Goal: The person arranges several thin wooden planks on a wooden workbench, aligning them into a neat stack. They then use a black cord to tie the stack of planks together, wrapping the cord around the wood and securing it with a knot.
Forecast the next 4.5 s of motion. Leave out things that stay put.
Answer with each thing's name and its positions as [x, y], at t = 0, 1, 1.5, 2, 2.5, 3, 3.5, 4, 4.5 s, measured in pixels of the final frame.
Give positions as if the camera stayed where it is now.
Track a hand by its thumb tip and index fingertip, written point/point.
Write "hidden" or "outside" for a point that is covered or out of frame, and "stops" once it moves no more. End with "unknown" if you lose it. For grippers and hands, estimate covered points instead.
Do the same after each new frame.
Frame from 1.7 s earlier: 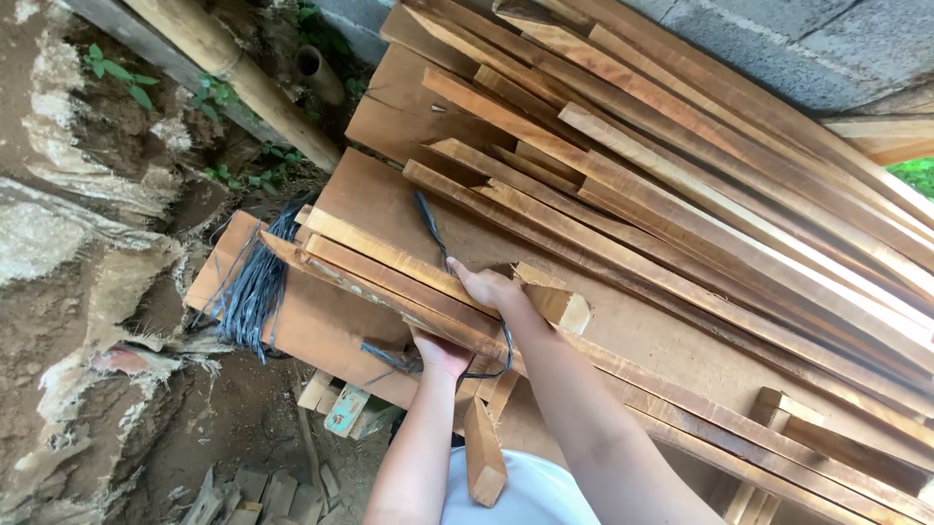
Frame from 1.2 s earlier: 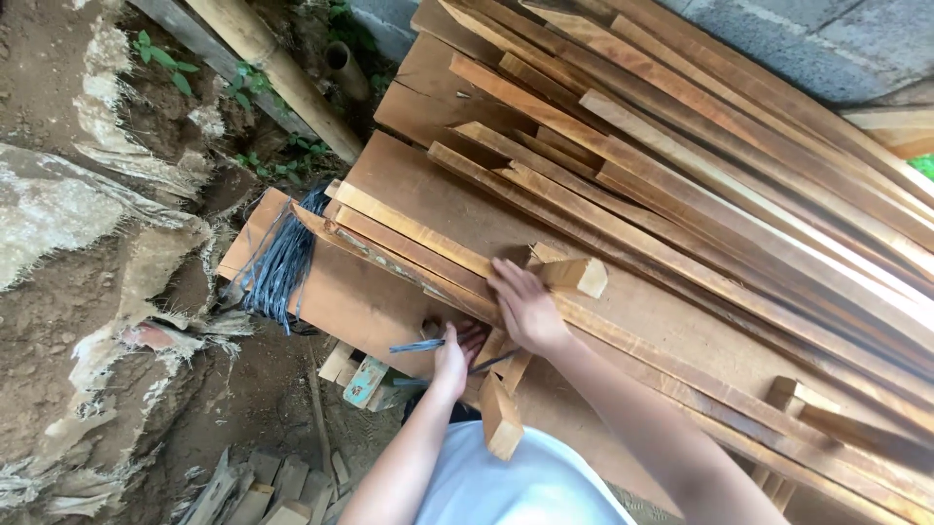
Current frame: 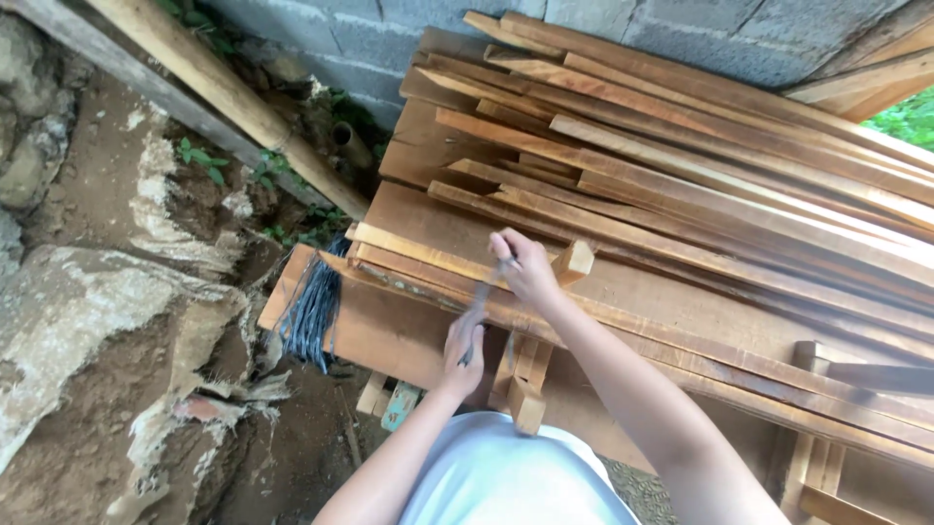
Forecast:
black cord strip: [480, 299] [494, 257] [506, 270] [504, 264] [509, 267] [502, 265] [503, 264] [499, 274] [503, 272]
left hand: [480, 328]/[487, 313] [498, 266]/[497, 278] [532, 234]/[523, 247] [516, 256]/[521, 240] [523, 256]/[529, 241] [527, 225]/[520, 240] [516, 264]/[510, 262] [499, 258]/[502, 266] [510, 253]/[498, 277]
right hand: [491, 238]/[490, 251] [504, 260]/[501, 261] [510, 277]/[507, 275] [507, 260]/[504, 257] [512, 272]/[506, 267] [512, 260]/[505, 260] [518, 236]/[511, 244] [516, 267]/[507, 261] [520, 245]/[510, 258]

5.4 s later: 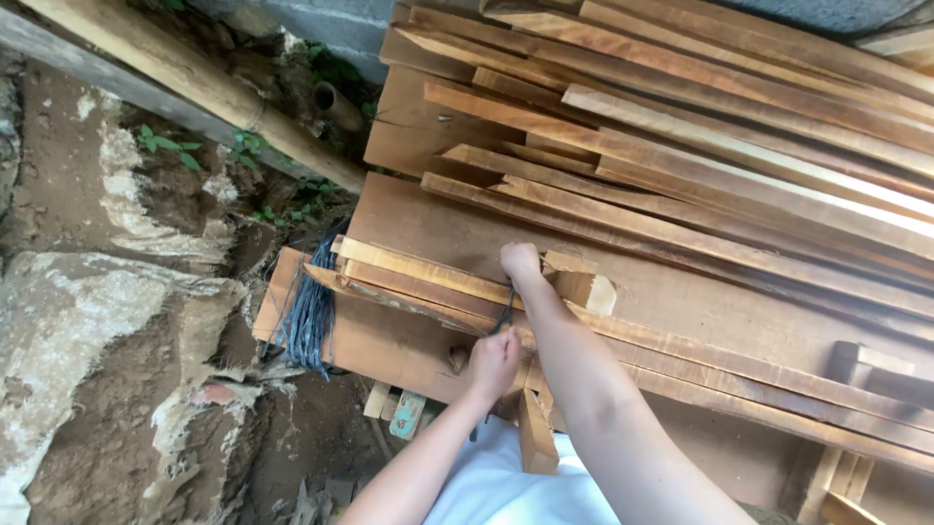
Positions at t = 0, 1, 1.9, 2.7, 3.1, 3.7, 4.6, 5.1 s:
black cord strip: [508, 309] [517, 302] [520, 295] [526, 288] [520, 297] [517, 295] stops
left hand: [517, 331]/[510, 361] [510, 287]/[524, 293] [520, 300]/[519, 313] [519, 301]/[521, 317] [518, 299]/[521, 318] [515, 298]/[520, 317] [523, 296]/[523, 318] [521, 293]/[522, 318]
right hand: [510, 256]/[510, 260] [526, 278]/[517, 288] [524, 250]/[525, 265] [519, 279]/[520, 293] [516, 286]/[519, 283] [517, 265]/[518, 278] [523, 277]/[525, 277] [524, 279]/[520, 281]

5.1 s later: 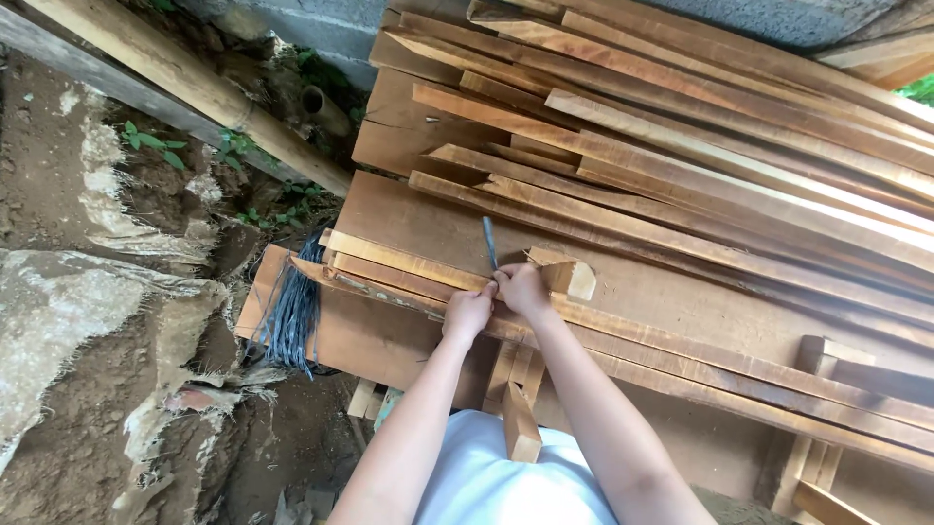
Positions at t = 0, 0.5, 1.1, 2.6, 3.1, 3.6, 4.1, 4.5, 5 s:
left hand: [493, 288]/[495, 313] [494, 290]/[494, 313] [454, 282]/[470, 290] [485, 274]/[484, 273] [490, 270]/[490, 271] [496, 269]/[495, 270] [499, 257]/[494, 272] [500, 260]/[502, 269] [481, 232]/[483, 243]
right hand: [497, 276]/[493, 279] [489, 266]/[493, 264] [495, 257]/[503, 256] [498, 260]/[493, 270] [504, 274]/[496, 263] [508, 284]/[501, 278] [509, 279]/[503, 276] [501, 283]/[504, 276] [498, 300]/[498, 302]

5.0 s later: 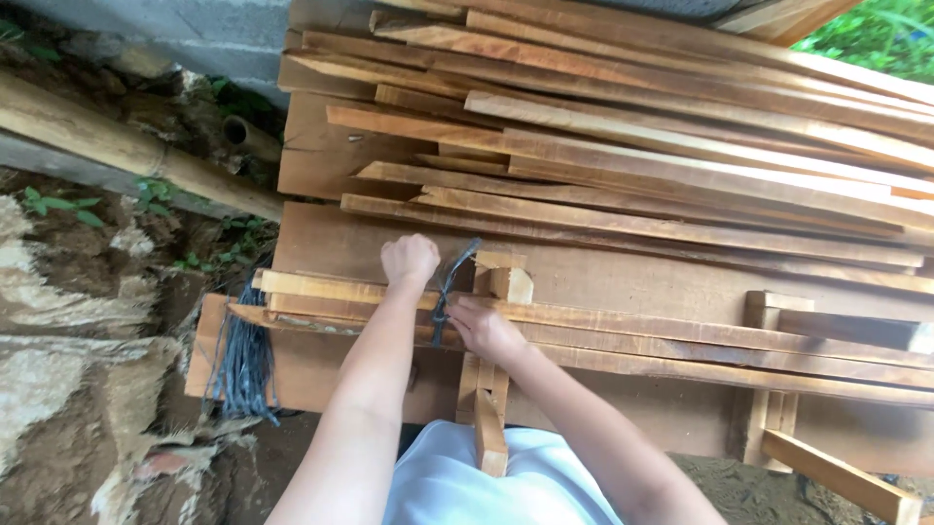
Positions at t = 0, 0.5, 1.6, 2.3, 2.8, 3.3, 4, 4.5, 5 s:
black cord strip: [441, 306] [448, 286] [453, 293] [447, 290] [444, 301] stops
stack of thin wooden planks: [609, 343] [609, 343] [609, 343] [609, 343] [613, 347] [609, 333] [592, 334] stops
left hand: [426, 248]/[430, 257] [437, 239]/[428, 263] [457, 286]/[448, 285] [444, 280]/[445, 279] [448, 362]/[419, 301] [441, 356]/[411, 303] [237, 376]/[241, 369] [244, 361]/[241, 353] [257, 373]/[253, 359]
right hand: [449, 318]/[449, 320] [453, 288]/[449, 266] [458, 249]/[449, 263] [438, 254]/[442, 248] [452, 356]/[451, 282] [451, 353]/[445, 287] [275, 383]/[277, 356] [251, 365]/[251, 354] [220, 357]/[235, 359]

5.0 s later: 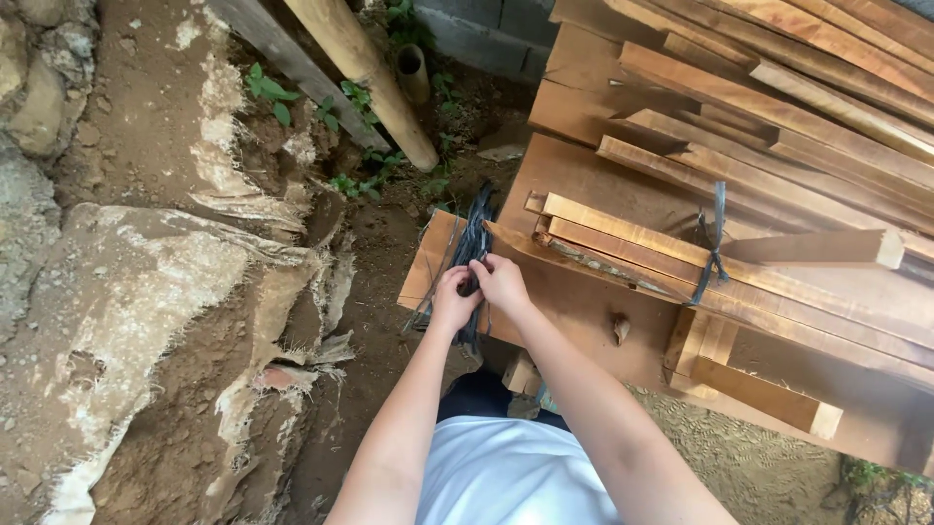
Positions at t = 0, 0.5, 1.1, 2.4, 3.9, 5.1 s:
black cord strip: [473, 274] [539, 280] [715, 305] [897, 436] [827, 406] [918, 412]
stack of thin wooden planks: [810, 324] [810, 324] [810, 324] [810, 324] [814, 372] [921, 391]
left hand: [486, 290]/[474, 277] [482, 283]/[479, 282] [680, 341]/[680, 348] [835, 472]/[821, 480] [869, 354]/[825, 348] outside/[927, 357]
right hand: [472, 264]/[476, 270] [541, 248]/[537, 259] [748, 274]/[736, 273] outside [815, 406]/[801, 402] [919, 433]/[893, 430]

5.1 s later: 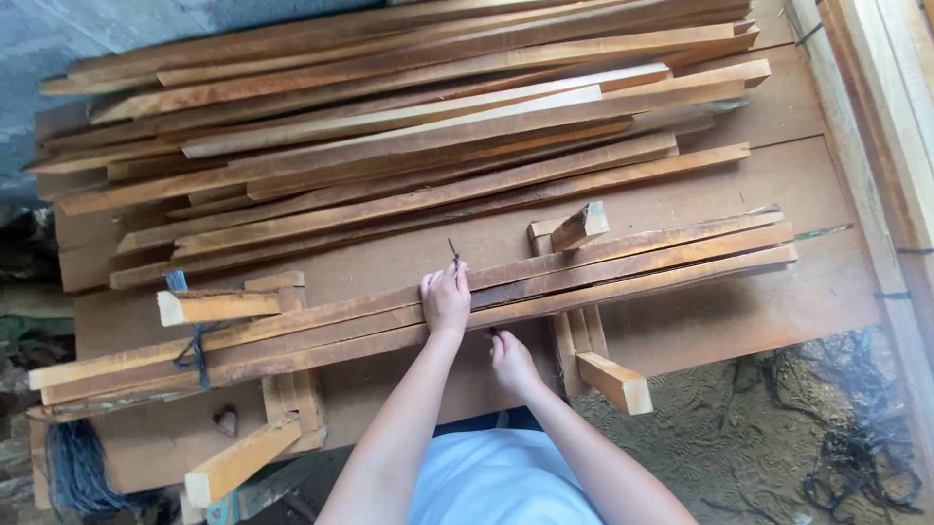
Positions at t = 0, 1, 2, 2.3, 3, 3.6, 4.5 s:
black cord strip: [482, 321] [493, 281] [483, 267] [486, 265] [485, 272] [483, 267] [499, 268]
left hand: [463, 267]/[463, 269] [480, 257]/[488, 275] [489, 252]/[483, 269] [473, 236]/[473, 243] [475, 243]/[480, 256] [480, 260]/[480, 259] [476, 251]/[478, 261]
right hand: [494, 338]/[489, 343] [482, 215]/[479, 233] [479, 272]/[480, 280] [484, 259]/[480, 278] [489, 250]/[483, 258] [478, 279]/[487, 266] [500, 253]/[492, 253]

